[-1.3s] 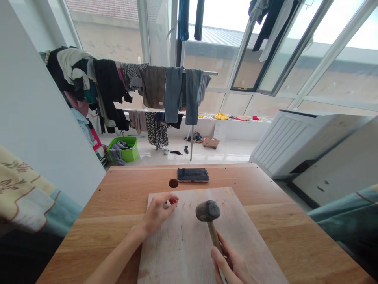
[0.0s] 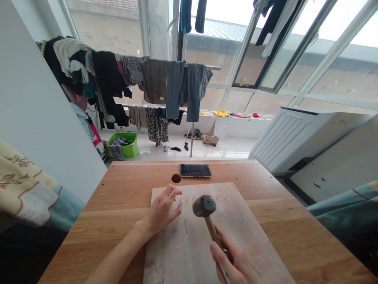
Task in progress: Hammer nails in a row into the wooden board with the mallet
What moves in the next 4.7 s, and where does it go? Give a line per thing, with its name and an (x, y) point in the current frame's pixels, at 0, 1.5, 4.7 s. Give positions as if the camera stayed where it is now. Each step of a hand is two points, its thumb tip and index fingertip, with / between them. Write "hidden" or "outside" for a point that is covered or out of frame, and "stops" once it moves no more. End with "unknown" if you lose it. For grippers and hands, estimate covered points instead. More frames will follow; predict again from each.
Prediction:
rubber mallet: (210, 225) (213, 227) (227, 238)
left hand: (180, 204)/(183, 199) (171, 200)/(175, 198) (152, 237)/(154, 226)
right hand: (212, 240)/(206, 226) (214, 242)/(209, 228) (275, 236)/(266, 227)

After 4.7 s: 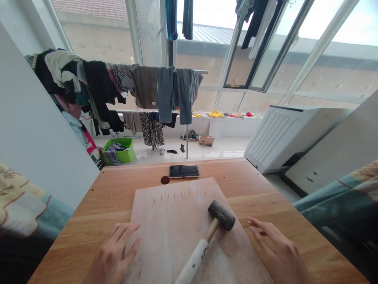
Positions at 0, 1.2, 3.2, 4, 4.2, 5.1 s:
rubber mallet: (210, 232) (210, 232) (210, 232) (227, 223) (231, 222) (237, 217)
metal nail: hidden hidden hidden hidden (198, 192) (212, 194)
left hand: (137, 238)/(140, 227) (169, 196)/(172, 195) (120, 266)/(123, 249) (181, 197)/(186, 198) (196, 194)/(201, 193) (211, 197)/(215, 190)
right hand: (255, 230)/(248, 222) (183, 192)/(181, 185) (246, 239)/(242, 224) unknown

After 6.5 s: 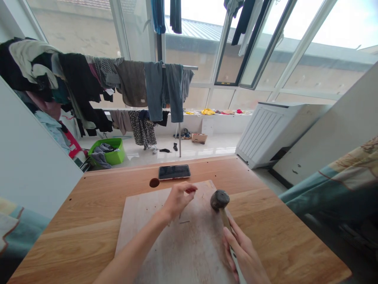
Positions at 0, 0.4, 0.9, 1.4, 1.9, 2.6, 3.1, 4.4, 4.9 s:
rubber mallet: (225, 218) (226, 220) (214, 209) (208, 211) (215, 219) (216, 218) (205, 211) (207, 218) (207, 218)
left hand: (193, 195)/(198, 194) (194, 195)/(197, 195) (193, 198)/(197, 190) (193, 198)/(200, 189) (188, 221)/(192, 218) (185, 199)/(190, 200) (184, 200)/(188, 194) (173, 201)/(177, 200) (176, 202)/(178, 202)
right hand: (222, 226)/(221, 214) (222, 226)/(220, 212) (213, 219)/(208, 208) (205, 218)/(201, 208) (211, 231)/(209, 221) (212, 228)/(208, 221) (202, 221)/(198, 212) (203, 229)/(200, 220) (204, 229)/(201, 220)

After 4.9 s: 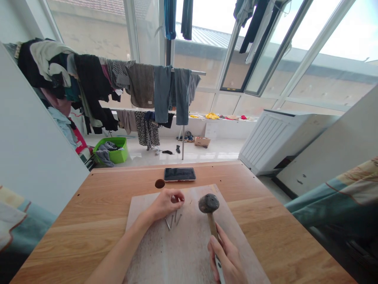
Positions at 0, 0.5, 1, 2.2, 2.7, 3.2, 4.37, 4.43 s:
rubber mallet: (212, 222) (204, 217) (194, 216) (208, 225) (207, 224) (196, 218) (202, 219) (203, 219)
left hand: (182, 204)/(183, 204) (183, 204)/(185, 205) (182, 205)/(184, 203) (175, 201)/(177, 202) (172, 205)/(176, 205) (173, 206)/(176, 202) (177, 223)/(181, 230) (178, 226)/(182, 233)
right hand: (210, 233)/(206, 224) (201, 227)/(197, 216) (192, 228)/(191, 215) (207, 236)/(202, 224) (208, 236)/(202, 224) (196, 229)/(191, 217) (201, 232)/(199, 222) (201, 232)/(200, 222)

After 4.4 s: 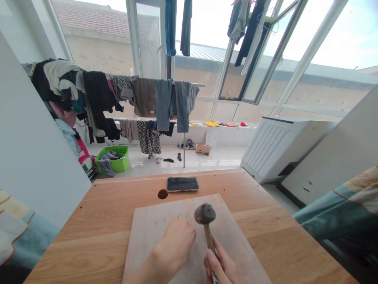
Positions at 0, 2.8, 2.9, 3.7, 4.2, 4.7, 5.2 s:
rubber mallet: (209, 233) hidden hidden hidden (207, 234) (207, 233) (195, 231)
metal nail: hidden (172, 240) (172, 240) (165, 227) (162, 219) (164, 217) (164, 216)
left hand: (183, 241)/(187, 248) (165, 234)/(167, 227) (164, 237)/(167, 231) (158, 241)/(170, 241) (157, 221)/(162, 221) (160, 222)/(168, 218) (167, 222)/(168, 216)

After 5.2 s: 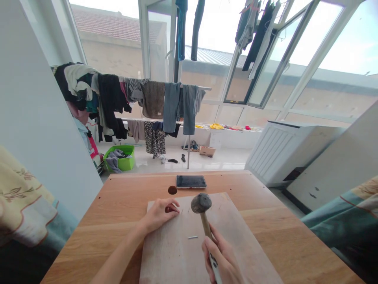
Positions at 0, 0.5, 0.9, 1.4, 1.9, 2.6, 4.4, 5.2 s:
rubber mallet: (206, 222) (187, 227) (187, 226) (214, 216) (209, 217) (190, 224) (282, 241) (282, 241)
wooden board: (199, 242) (199, 242) (199, 242) (199, 242) (199, 242) (199, 242) (270, 245) (198, 241)
metal nail: (193, 237) hidden hidden hidden (168, 208) (168, 212) (231, 206) (231, 206)
left hand: (178, 214)/(180, 210) (176, 213)/(180, 212) (176, 214)/(178, 213) (197, 246)/(200, 246) (170, 212)/(175, 212) (168, 214)/(170, 208) outside/(244, 258) (155, 246)/(157, 237)
right hand: (204, 234)/(198, 223) (187, 241)/(183, 225) (186, 240)/(184, 224) (214, 225)/(209, 232) (209, 225)/(203, 226) (190, 235)/(185, 220) (351, 277)/(328, 265) (251, 229)/(246, 224)

